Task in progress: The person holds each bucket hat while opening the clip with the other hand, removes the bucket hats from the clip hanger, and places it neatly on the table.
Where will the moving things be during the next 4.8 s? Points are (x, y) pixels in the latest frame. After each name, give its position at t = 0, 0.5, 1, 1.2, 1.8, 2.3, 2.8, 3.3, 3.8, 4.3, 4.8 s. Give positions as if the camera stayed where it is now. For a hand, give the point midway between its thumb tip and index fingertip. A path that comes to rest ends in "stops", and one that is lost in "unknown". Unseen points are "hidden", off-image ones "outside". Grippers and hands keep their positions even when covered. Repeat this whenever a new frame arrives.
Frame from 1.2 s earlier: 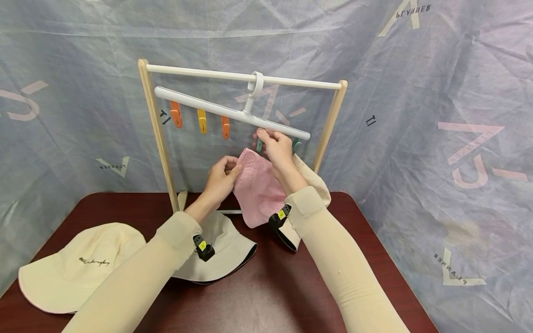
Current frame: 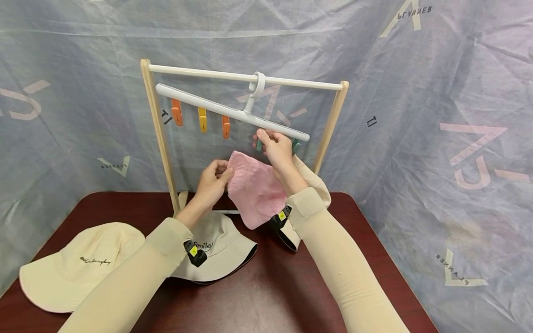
pink bucket hat: (257, 191) (256, 190) (255, 190) (255, 191) (256, 191) (254, 191) (253, 189) (251, 187) (251, 185) (249, 185) (247, 186)
left hand: (233, 167) (232, 168) (231, 168) (231, 168) (231, 168) (229, 168) (226, 166) (223, 165) (219, 166) (216, 167) (213, 168)
right hand: (258, 130) (257, 131) (256, 132) (256, 132) (256, 133) (258, 133) (261, 142) (274, 154) (290, 172) (285, 189) (279, 200)

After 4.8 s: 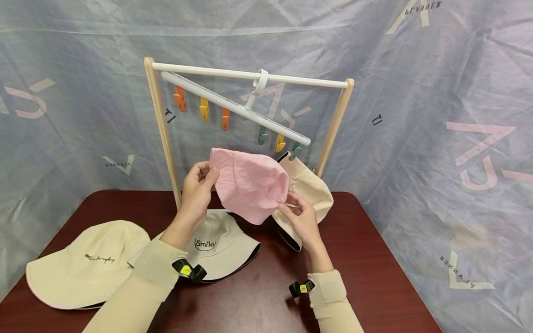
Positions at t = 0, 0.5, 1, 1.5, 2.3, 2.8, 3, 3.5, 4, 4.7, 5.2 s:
pink bucket hat: (250, 185) (250, 186) (249, 188) (252, 194) (257, 205) (264, 215) (264, 217) (272, 219) (275, 227) (276, 234) (277, 239)
left hand: (216, 167) (215, 168) (215, 170) (217, 176) (218, 195) (220, 213) (219, 217) (226, 223) (230, 235) (232, 244) (229, 250)
right hand: (282, 199) (279, 202) (280, 207) (286, 208) (295, 207) (299, 210) (299, 210) (307, 207) (307, 212) (306, 216) (308, 220)

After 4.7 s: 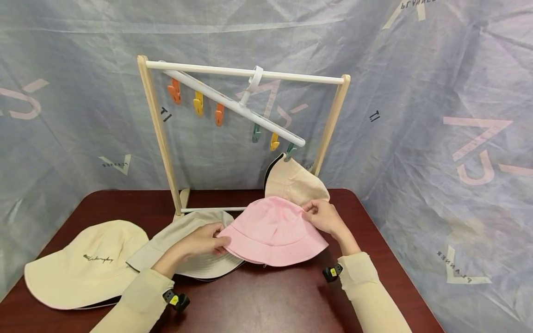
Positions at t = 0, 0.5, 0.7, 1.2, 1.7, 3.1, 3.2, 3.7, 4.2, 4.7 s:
left hand: (229, 242) (226, 248) (226, 250) (225, 249) (226, 250) (227, 237) (228, 232) (237, 202) (253, 179) (262, 171)
right hand: (304, 213) (306, 218) (304, 219) (302, 218) (300, 217) (306, 207) (308, 202) (308, 171) (300, 150) (291, 150)

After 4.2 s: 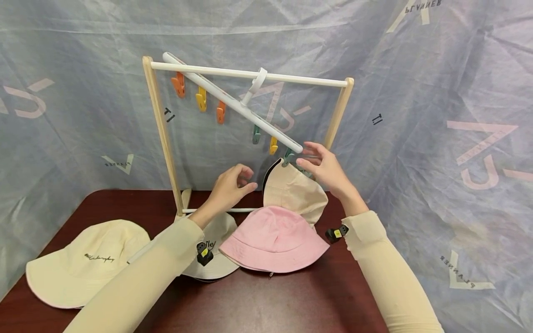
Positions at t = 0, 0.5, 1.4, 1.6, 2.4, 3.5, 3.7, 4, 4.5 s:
left hand: (255, 180) (264, 172) (273, 170) stops
right hand: (302, 152) (294, 151) (291, 150) stops

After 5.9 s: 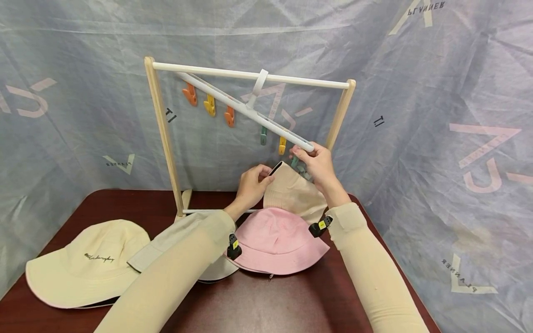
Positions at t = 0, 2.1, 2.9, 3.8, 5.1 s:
right hand: (294, 148) (299, 142) (300, 142) (304, 156) (333, 192)

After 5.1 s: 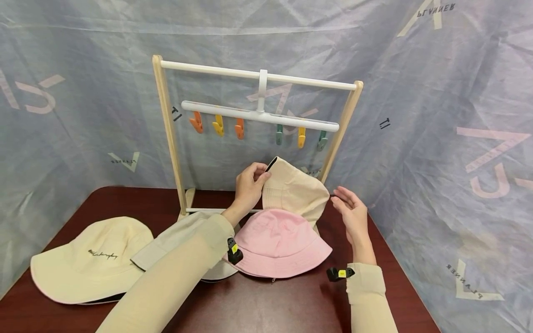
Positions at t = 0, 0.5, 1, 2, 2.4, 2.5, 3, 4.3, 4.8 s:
beige bucket hat with black lining: (293, 191) (292, 191) (292, 191) (295, 190) (298, 190) (299, 192) (309, 193) (335, 219) (336, 227)
left hand: (271, 170) (269, 170) (270, 171) (264, 170) (264, 170) (264, 170) (269, 175) (293, 224) (298, 235)
right hand: (337, 193) (328, 202) (320, 211) (325, 205) (331, 197) (332, 195) (346, 185) (358, 194) (355, 203)

